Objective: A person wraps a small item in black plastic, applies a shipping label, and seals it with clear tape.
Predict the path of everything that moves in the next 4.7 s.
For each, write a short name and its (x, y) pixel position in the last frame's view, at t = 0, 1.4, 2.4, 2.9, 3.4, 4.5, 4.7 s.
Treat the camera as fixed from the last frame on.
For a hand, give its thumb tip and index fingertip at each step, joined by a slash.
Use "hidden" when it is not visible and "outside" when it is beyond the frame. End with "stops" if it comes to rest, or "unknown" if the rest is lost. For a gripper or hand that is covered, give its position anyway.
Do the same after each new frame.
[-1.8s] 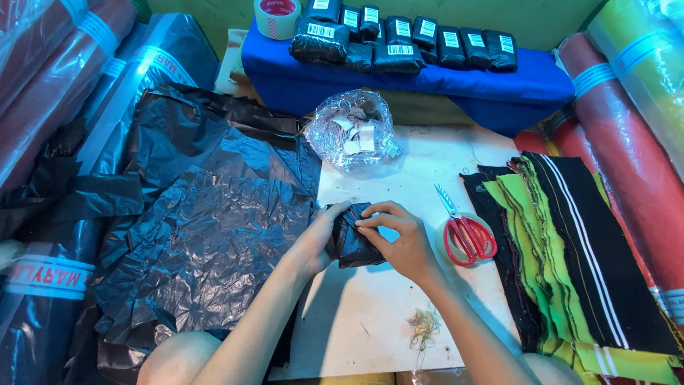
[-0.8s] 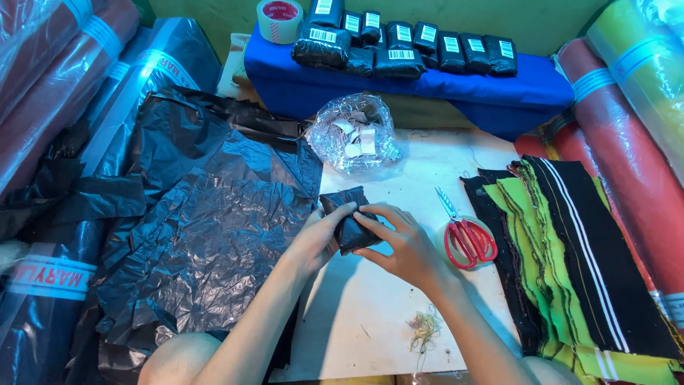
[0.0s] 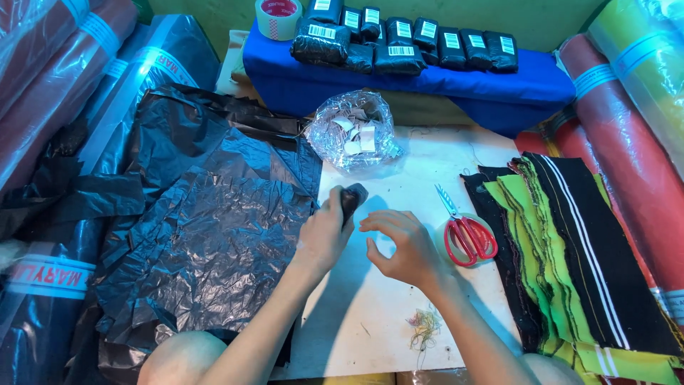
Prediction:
small black plastic-wrapped package: (349, 201) (355, 211) (361, 204) (363, 211) (365, 214) stops
left hand: (348, 220)/(339, 193) (355, 224)/(351, 197) (359, 202)/(345, 168) (365, 210)/(355, 171) (365, 212)/(358, 175) stops
right hand: (368, 237)/(360, 231) (386, 203)/(375, 212) (383, 203)/(383, 197) (374, 213)/(375, 207) (370, 223)/(370, 210) stops

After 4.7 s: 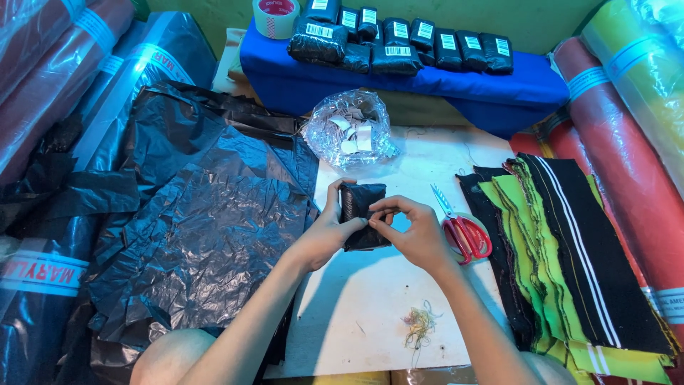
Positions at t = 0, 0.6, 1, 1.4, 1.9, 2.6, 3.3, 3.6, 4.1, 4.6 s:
small black plastic-wrapped package: (366, 216) (361, 218) (360, 218) (362, 220) (365, 223) (367, 225) (371, 225) (370, 225) (355, 213) (370, 201)
left hand: (364, 217)/(359, 177) (356, 202)/(354, 185) (355, 199)/(352, 182) (364, 211)/(357, 184) (364, 217)/(363, 186) (363, 225)/(368, 191) (374, 234)/(370, 190) (373, 221)/(364, 190) (353, 192)/(342, 176) (347, 196)/(319, 180)
right hand: (371, 224)/(370, 210) (368, 226)/(366, 218) (373, 228)/(370, 224) (374, 225)/(372, 224) (376, 219)/(374, 216) (373, 219)/(371, 216) (372, 214)/(389, 189) (372, 214)/(385, 194) (362, 220)/(389, 193) (389, 206)/(383, 197)

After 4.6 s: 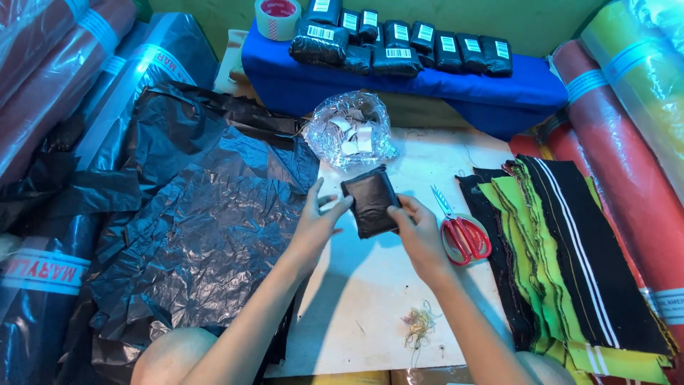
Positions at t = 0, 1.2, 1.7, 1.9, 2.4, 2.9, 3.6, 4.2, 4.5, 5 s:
small black plastic-wrapped package: (372, 202) (370, 231) (370, 228) (377, 235) stops
white barcode label: hidden hidden hidden hidden hidden (358, 124) (374, 210) (377, 215) (377, 215) (369, 220)
left hand: (349, 196)/(321, 181) (358, 244)/(364, 226) (363, 229)/(365, 219) (361, 200)/(354, 203) (335, 145)/(342, 140) (362, 144)/(361, 125) (369, 220)/(374, 218) (372, 220)/(375, 217) (372, 216)/(375, 215) (369, 210)/(362, 200)
right hand: (391, 207)/(385, 198) (378, 225)/(388, 218) (378, 228)/(382, 222) (377, 216)/(381, 217) (349, 140)/(353, 139) (365, 130)/(366, 129) (379, 216)/(380, 215) (386, 218)/(382, 219) (389, 214)/(383, 212) (380, 211)/(376, 212)

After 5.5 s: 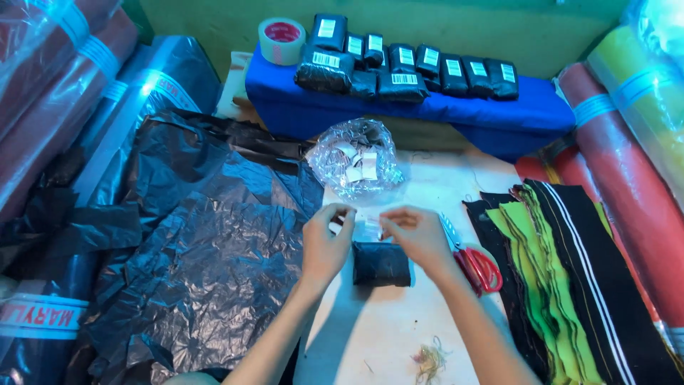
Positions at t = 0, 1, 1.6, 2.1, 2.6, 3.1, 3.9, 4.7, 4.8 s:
white barcode label: hidden hidden (361, 174) (379, 250) (375, 244) stops
left hand: (350, 212)/(355, 209) (338, 177)/(338, 181) (359, 182)/(356, 171) (370, 253)/(378, 254) (376, 255)/(376, 240) (376, 254)/(375, 239) (376, 256)/(379, 236) (370, 243)/(376, 246) (368, 242)/(375, 246)
right hand: (383, 220)/(385, 216) (352, 166)/(353, 155) (368, 165)/(369, 165) (386, 252)/(385, 241) (386, 256)/(379, 249) (391, 253)/(380, 247) (387, 254)/(378, 247) (383, 249)/(375, 251) (382, 248)/(375, 251)

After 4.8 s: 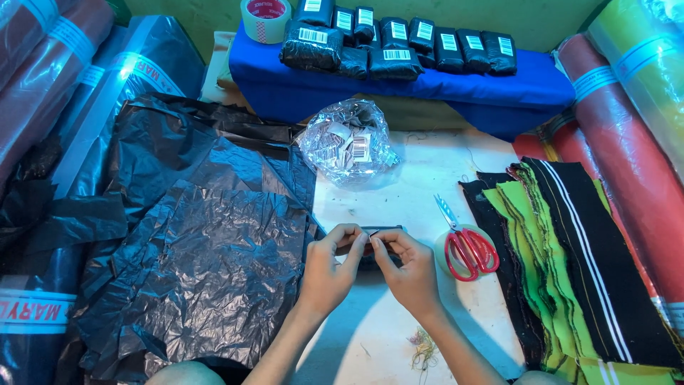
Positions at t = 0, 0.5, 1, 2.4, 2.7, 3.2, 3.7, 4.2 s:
white barcode label: (370, 236) (372, 233) (367, 233) (366, 248) (358, 235) (331, 216) (344, 221) (369, 230)
left hand: (362, 235)/(368, 239) (363, 234)/(369, 232) (350, 230)/(358, 227) (360, 241)/(369, 238) (355, 232)/(360, 228) (318, 217)/(312, 210) (330, 222)/(330, 219) (355, 235)/(356, 233)
right hand: (376, 240)/(368, 243) (378, 239)/(370, 240) (385, 234)/(374, 242) (389, 242)/(372, 232) (375, 243)/(375, 241) (372, 263)/(363, 259) (378, 237)/(365, 235) (379, 235)/(375, 238)

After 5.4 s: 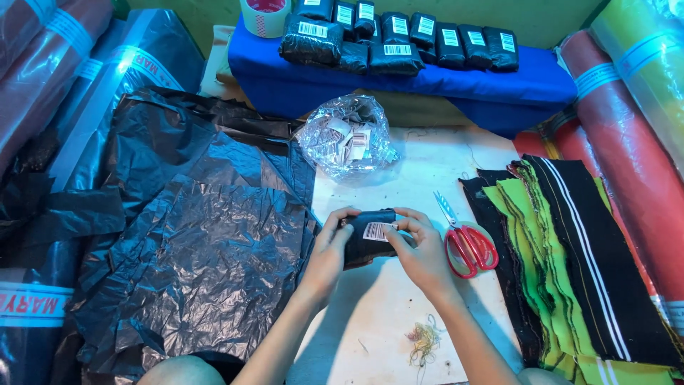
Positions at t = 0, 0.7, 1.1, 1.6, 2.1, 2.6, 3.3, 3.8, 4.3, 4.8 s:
left hand: (353, 228)/(368, 210) (361, 239)/(367, 211) (363, 243)/(368, 212) (364, 241)/(367, 213) (365, 239)/(366, 214) (365, 237)/(367, 216) (365, 236)/(368, 215) (359, 231)/(358, 209) (365, 234)/(364, 215) (365, 231)/(365, 212)
right hand: (384, 220)/(383, 227) (381, 226)/(380, 228) (381, 229)/(380, 231) (382, 228)/(381, 230) (382, 230)/(382, 231) (381, 229)/(381, 231) (378, 228)/(382, 229) (377, 223)/(406, 203) (381, 225)/(384, 214) (395, 220)/(388, 211)

